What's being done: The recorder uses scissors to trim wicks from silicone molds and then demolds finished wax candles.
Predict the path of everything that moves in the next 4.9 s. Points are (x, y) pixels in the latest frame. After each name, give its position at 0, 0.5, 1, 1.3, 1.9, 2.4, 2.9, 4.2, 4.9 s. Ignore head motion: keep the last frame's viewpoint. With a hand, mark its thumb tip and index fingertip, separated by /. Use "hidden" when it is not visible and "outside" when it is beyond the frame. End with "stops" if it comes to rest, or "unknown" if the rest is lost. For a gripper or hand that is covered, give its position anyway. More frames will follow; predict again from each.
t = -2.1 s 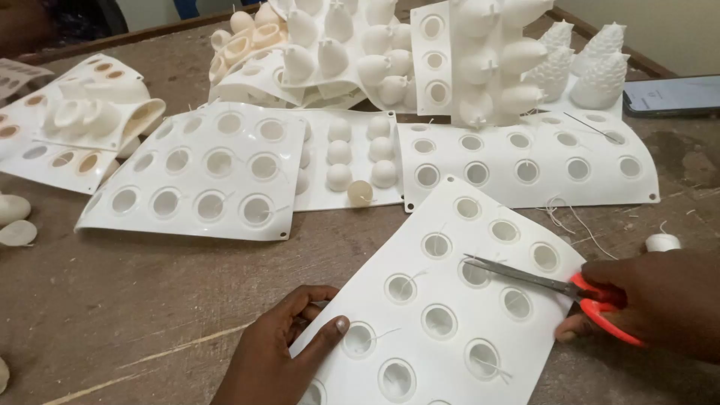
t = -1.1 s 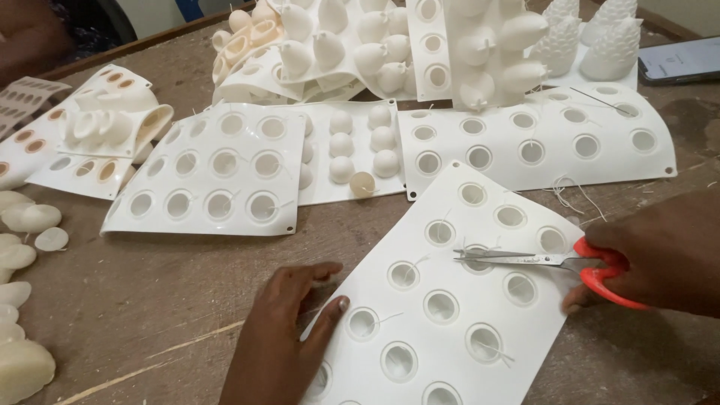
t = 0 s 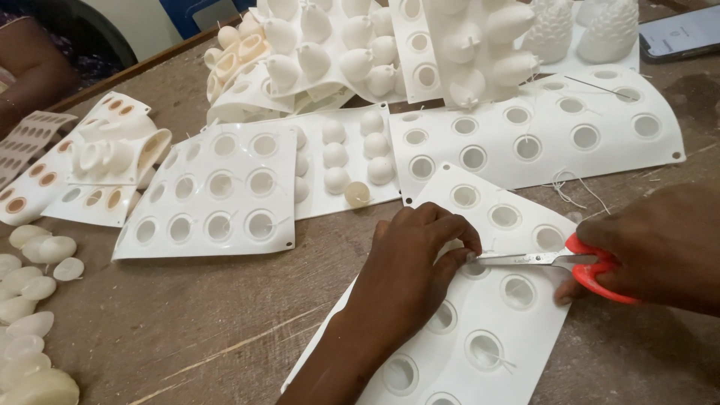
red-handled scissors: (554, 259) (551, 262) (548, 262) (554, 260) (557, 267) (632, 265) (560, 235) (550, 258) (521, 257)
white silicone mold with round cavities: (443, 316) (443, 316) (443, 316) (443, 316) (443, 316) (443, 316) (444, 340) (451, 353) (453, 353)
left hand: (471, 257)/(473, 254) (474, 259)/(474, 255) (479, 260)/(478, 258) (477, 259)/(479, 255) (478, 257)/(479, 251) (320, 268)/(310, 255) (381, 313)/(363, 279) (378, 334)/(377, 307) (381, 335)/(379, 305)
right hand: (582, 292)/(591, 248) (580, 299)/(597, 249) (581, 284)/(602, 263) (585, 283)/(591, 251) (586, 312)/(609, 265) (616, 301)/(629, 258) (590, 275)/(594, 233) (577, 315)/(580, 278) (547, 311)/(586, 271)

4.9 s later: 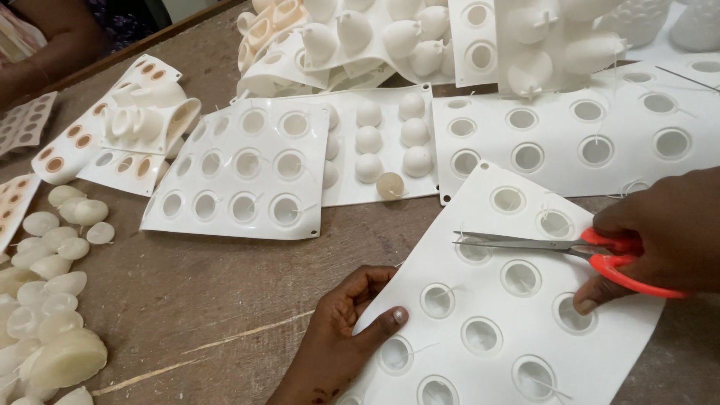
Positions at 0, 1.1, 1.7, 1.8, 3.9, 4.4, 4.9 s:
red-handled scissors: (566, 246) (563, 248) (551, 247) (550, 246) hidden hidden (539, 270)
white silicone mold with round cavities: (481, 335) (484, 322) (484, 322) (484, 322) (460, 328) (468, 332) (466, 325)
left hand: (408, 309)/(409, 279) (489, 236)/(487, 233) (485, 235)/(482, 233) (486, 232)/(483, 231) (402, 300)/(381, 259) (384, 286)/(390, 287) (384, 283)/(392, 278)
right hand: (588, 305)/(640, 268) (569, 301)/(617, 262) (571, 270)/(621, 259) (576, 269)/(611, 254) unknown

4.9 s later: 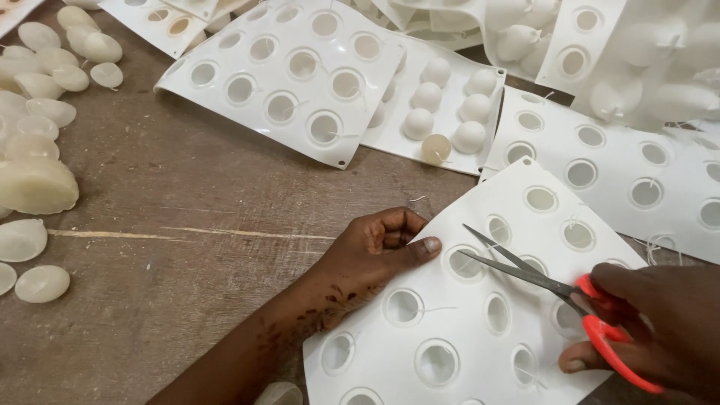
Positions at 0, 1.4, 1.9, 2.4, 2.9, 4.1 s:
red-handled scissors: (565, 291) (564, 271) (576, 302) (567, 300) (558, 298) (522, 297)
white silicone mold with round cavities: (497, 313) (503, 314) (484, 307) (479, 300) (476, 291) (483, 293)
left hand: (440, 244)/(438, 245) (444, 246)/(442, 246) (423, 256)/(419, 241) (394, 321)/(412, 229) (389, 304)/(416, 233) (414, 308)/(428, 239)
right hand: (598, 354)/(637, 311) (555, 330)/(600, 303) (584, 365)/(601, 310) unknown

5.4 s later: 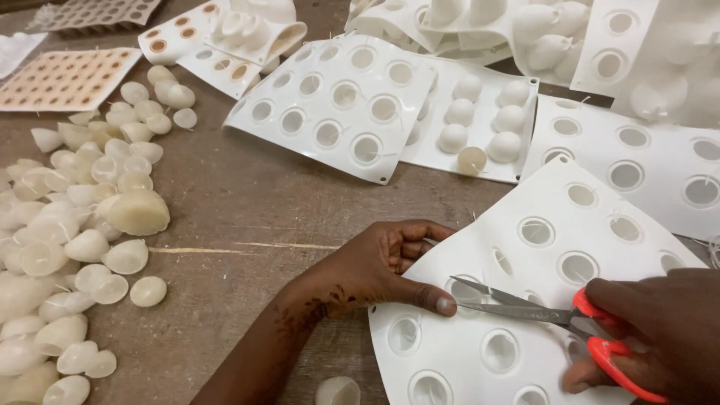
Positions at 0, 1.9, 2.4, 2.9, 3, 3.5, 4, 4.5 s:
white silicone mold with round cavities: (529, 308) (570, 311) (564, 310) (567, 308) (567, 306) (568, 304) stops
left hand: (458, 313)/(463, 251) (483, 323)/(484, 264) (476, 312)/(477, 264) (481, 310)/(483, 269) (483, 312)/(483, 273) (483, 311)/(482, 274) (484, 311)/(480, 274) (488, 313)/(484, 278)

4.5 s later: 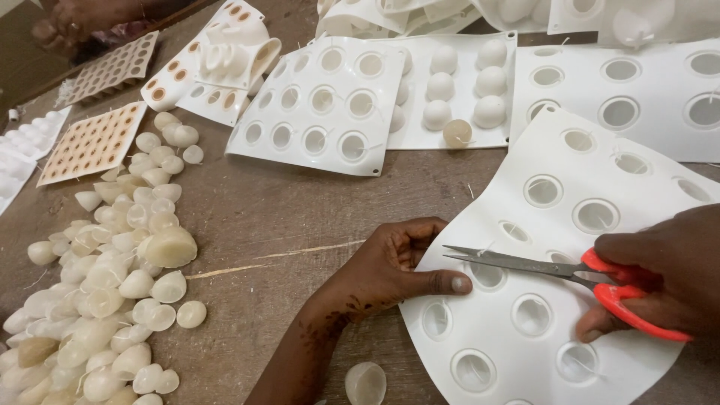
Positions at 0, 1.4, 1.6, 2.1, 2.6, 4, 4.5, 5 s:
red-handled scissors: (571, 271) (576, 267) (578, 265) (609, 244) (618, 212) hidden hidden (611, 260)
white silicone mold with round cavities: (558, 259) (564, 259) (564, 257) (556, 254) (560, 260) (515, 245) stops
left hand: (467, 285)/(472, 248) (471, 284)/(474, 244) (470, 283)/(473, 242) (457, 265)/(460, 230) (504, 283)/(502, 270) (462, 266)/(460, 250) (473, 292)/(465, 284) (469, 296)/(465, 282)
right hand: (603, 327)/(632, 284) (603, 326)/(624, 276) (609, 341)/(629, 273) (653, 282)/(658, 210) (650, 261)/(666, 175) unknown

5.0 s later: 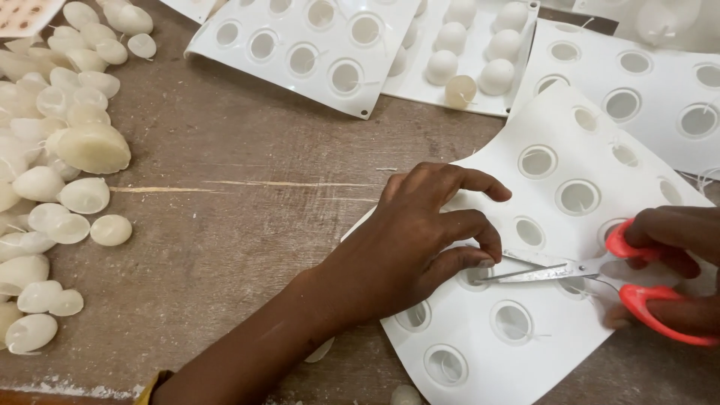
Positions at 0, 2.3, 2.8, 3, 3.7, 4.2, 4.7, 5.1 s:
red-handled scissors: (585, 269) (613, 255) (608, 248) (602, 276) (612, 278) (567, 269) (546, 271) (543, 271)
white silicone mold with round cavities: (529, 233) (529, 233) (526, 212) (512, 196) (503, 191) stops
left hand: (489, 276)/(486, 262) (455, 228)/(452, 216) (406, 208)/(401, 190) (401, 164)/(399, 121) (479, 288)/(472, 276) (464, 268)/(467, 258) (462, 268)/(460, 260) (464, 269)/(462, 261)
right hand: (638, 307)/(632, 252) (645, 293)/(656, 207) (618, 309)/(618, 221) (626, 330)/(622, 223) (641, 313)/(643, 244) (596, 298)/(603, 253) (565, 316)/(594, 269) (557, 316)/(592, 270)

